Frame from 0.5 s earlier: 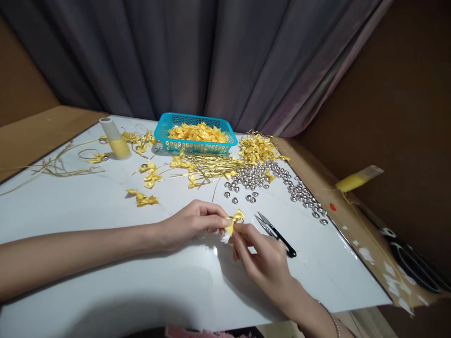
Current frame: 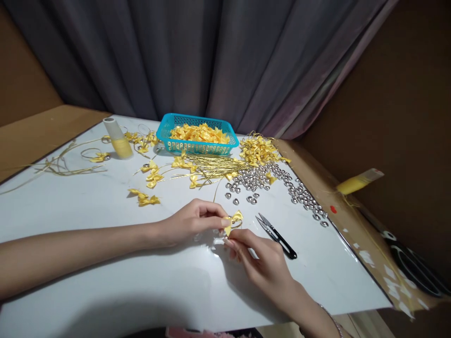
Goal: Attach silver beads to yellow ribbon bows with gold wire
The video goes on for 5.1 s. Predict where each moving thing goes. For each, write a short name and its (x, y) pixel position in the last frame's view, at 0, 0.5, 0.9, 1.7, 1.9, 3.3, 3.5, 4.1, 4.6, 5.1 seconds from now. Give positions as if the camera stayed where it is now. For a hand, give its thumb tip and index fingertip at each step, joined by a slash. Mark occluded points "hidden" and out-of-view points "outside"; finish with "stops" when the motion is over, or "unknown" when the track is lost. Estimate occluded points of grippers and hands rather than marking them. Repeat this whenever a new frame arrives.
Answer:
yellow ribbon bow with silver bead and wire loop: (233, 222) (232, 226) (224, 238) (230, 234) (230, 235) (228, 228) (224, 227) (222, 221) (223, 225) (225, 231)
left hand: (231, 224)/(226, 233) (231, 229)/(228, 238) (230, 235)/(223, 243) (228, 231)/(222, 238) (227, 233)/(225, 241) (224, 225)/(221, 230) (225, 223)/(224, 228) (221, 219)/(220, 222) (223, 221)/(220, 225) (225, 228)/(221, 234)
right hand: (235, 241)/(226, 245) (236, 241)/(228, 241) (228, 224)/(226, 202) (232, 215)/(231, 202) (227, 215)/(226, 200) (225, 213)/(229, 217) (220, 212)/(224, 226) (224, 208)/(226, 223) (218, 209)/(230, 224) (234, 193)/(244, 212)

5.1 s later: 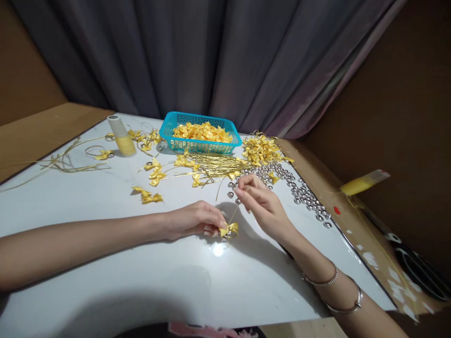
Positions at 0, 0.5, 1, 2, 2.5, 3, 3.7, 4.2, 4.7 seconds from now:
yellow ribbon bow with silver bead and wire loop: (228, 230) (230, 233) (230, 236) (231, 239) (232, 231) (232, 236) (227, 248) (229, 244) (232, 243)
thin gold wire strand: (234, 212) (249, 199) (259, 203) (263, 199) (277, 250) (283, 252) hidden hidden hidden
left hand: (228, 227)/(223, 232) (230, 233)/(223, 240) (228, 238)/(220, 244) (230, 240)/(221, 246) (233, 233)/(225, 241) (230, 237)/(222, 244) (230, 244)/(224, 250) (230, 245)/(225, 250) (230, 248)/(226, 251)
right hand: (237, 192)/(247, 211) (270, 170)/(276, 196) (300, 157)/(299, 180) (309, 153)/(291, 165) (336, 241)/(330, 282) (346, 250)/(345, 273) (243, 253)/(227, 261) (242, 248)/(234, 266) (245, 245)/(235, 262)

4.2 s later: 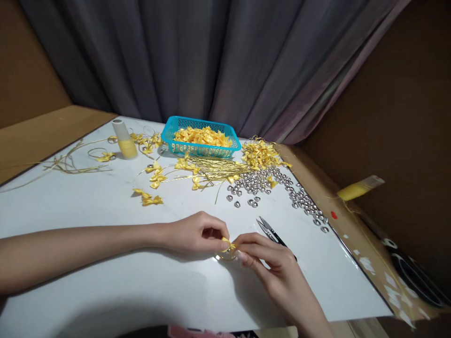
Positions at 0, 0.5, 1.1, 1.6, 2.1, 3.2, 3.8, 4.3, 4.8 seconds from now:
yellow ribbon bow with silver bead and wire loop: (228, 247) (231, 245) (235, 237) (236, 233) (235, 231) (235, 236) (232, 244) (235, 241) (236, 241)
thin gold wire strand: hidden hidden hidden hidden hidden (228, 274) (238, 282) (238, 275) (238, 278)
left hand: (229, 248)/(224, 252) (229, 250)/(225, 253) (230, 241)/(226, 250) (231, 238)/(231, 251) (231, 239)/(234, 254) (231, 241)/(223, 256) (232, 251)/(224, 264) (232, 246)/(226, 259) (232, 247)/(224, 261)
right hand: (241, 250)/(232, 268) (244, 247)/(234, 264) (247, 254)/(239, 255) (234, 248)/(225, 248) (232, 247)/(224, 256) (239, 246)/(241, 255) (238, 237)/(235, 251) (248, 247)/(246, 257) (241, 259)/(247, 280)

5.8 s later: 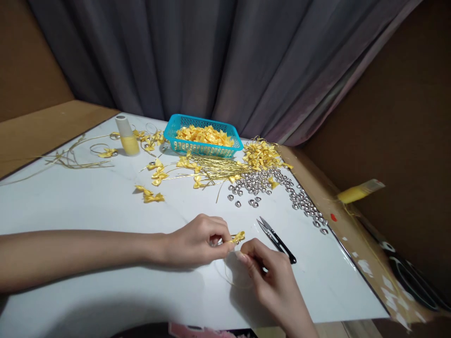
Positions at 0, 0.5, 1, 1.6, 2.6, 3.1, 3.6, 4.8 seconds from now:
yellow ribbon bow with silver bead and wire loop: (237, 238) (234, 230) (233, 227) (235, 232) (240, 233) (238, 225) (239, 227) (235, 233)
left hand: (233, 244)/(227, 256) (232, 234)/(225, 244) (233, 230)/(225, 241) (234, 236)/(230, 245) (243, 231)/(234, 242) (239, 229)/(232, 238) (239, 232)/(229, 241) (233, 239)/(226, 247)
right hand: (239, 252)/(246, 270) (253, 241)/(257, 253) (228, 249)/(237, 233) (225, 251)/(233, 263) (231, 248)/(231, 267) (227, 249)/(232, 255) (233, 247)/(244, 251) (253, 231)/(267, 206)

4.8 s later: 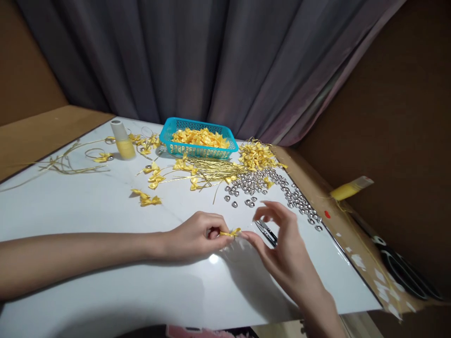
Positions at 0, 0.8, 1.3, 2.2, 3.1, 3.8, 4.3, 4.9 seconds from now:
yellow ribbon bow with silver bead and wire loop: (232, 233) (233, 241) (235, 243) (226, 237) (233, 246) (230, 244) (236, 246) (236, 240)
thin gold wire strand: hidden hidden hidden hidden (246, 209) (245, 205) (241, 206) (250, 226)
left hand: (230, 238)/(223, 246) (231, 249)/(221, 253) (231, 246)/(220, 248) (232, 242)/(223, 248) (232, 252)/(222, 256) (228, 250)/(219, 256) (233, 250)/(228, 253) (234, 248)/(231, 249)
right hand: (248, 230)/(261, 205) (237, 225)/(223, 194) (228, 236)/(216, 203) (230, 238)/(233, 234) (263, 183)/(262, 193) (265, 183)/(260, 191) (258, 184)/(259, 190) (256, 181)/(272, 199)

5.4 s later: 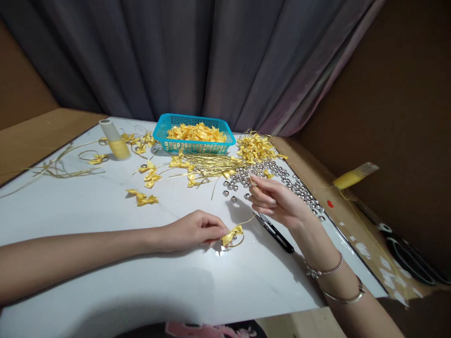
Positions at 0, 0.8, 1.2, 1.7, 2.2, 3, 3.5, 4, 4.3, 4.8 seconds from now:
yellow ribbon bow with silver bead and wire loop: (232, 236) (228, 253) (222, 235) (221, 225) (223, 222) (220, 225) (221, 224) (221, 223) (223, 219) (223, 218)
black thread snips: (275, 232) (275, 232) (275, 232) (267, 217) (254, 249) (234, 237) (234, 238) (233, 238) (265, 237) hidden
left hand: (232, 232)/(227, 245) (231, 249)/(232, 251) (228, 226)/(233, 231) (227, 216)/(231, 220) (226, 213)/(228, 215) (229, 216)/(234, 217) (230, 216)/(235, 218) (229, 214)/(233, 216) (223, 202)/(226, 210) (205, 212)/(219, 206)
right hand: (249, 177)/(262, 189) (250, 174)/(256, 184) (257, 206)/(266, 209) (273, 222)/(271, 228) (244, 249)/(245, 243) (232, 236)/(227, 233) (232, 236)/(226, 235) (234, 239)/(227, 237) (261, 241)/(260, 238) (243, 234)/(232, 223)

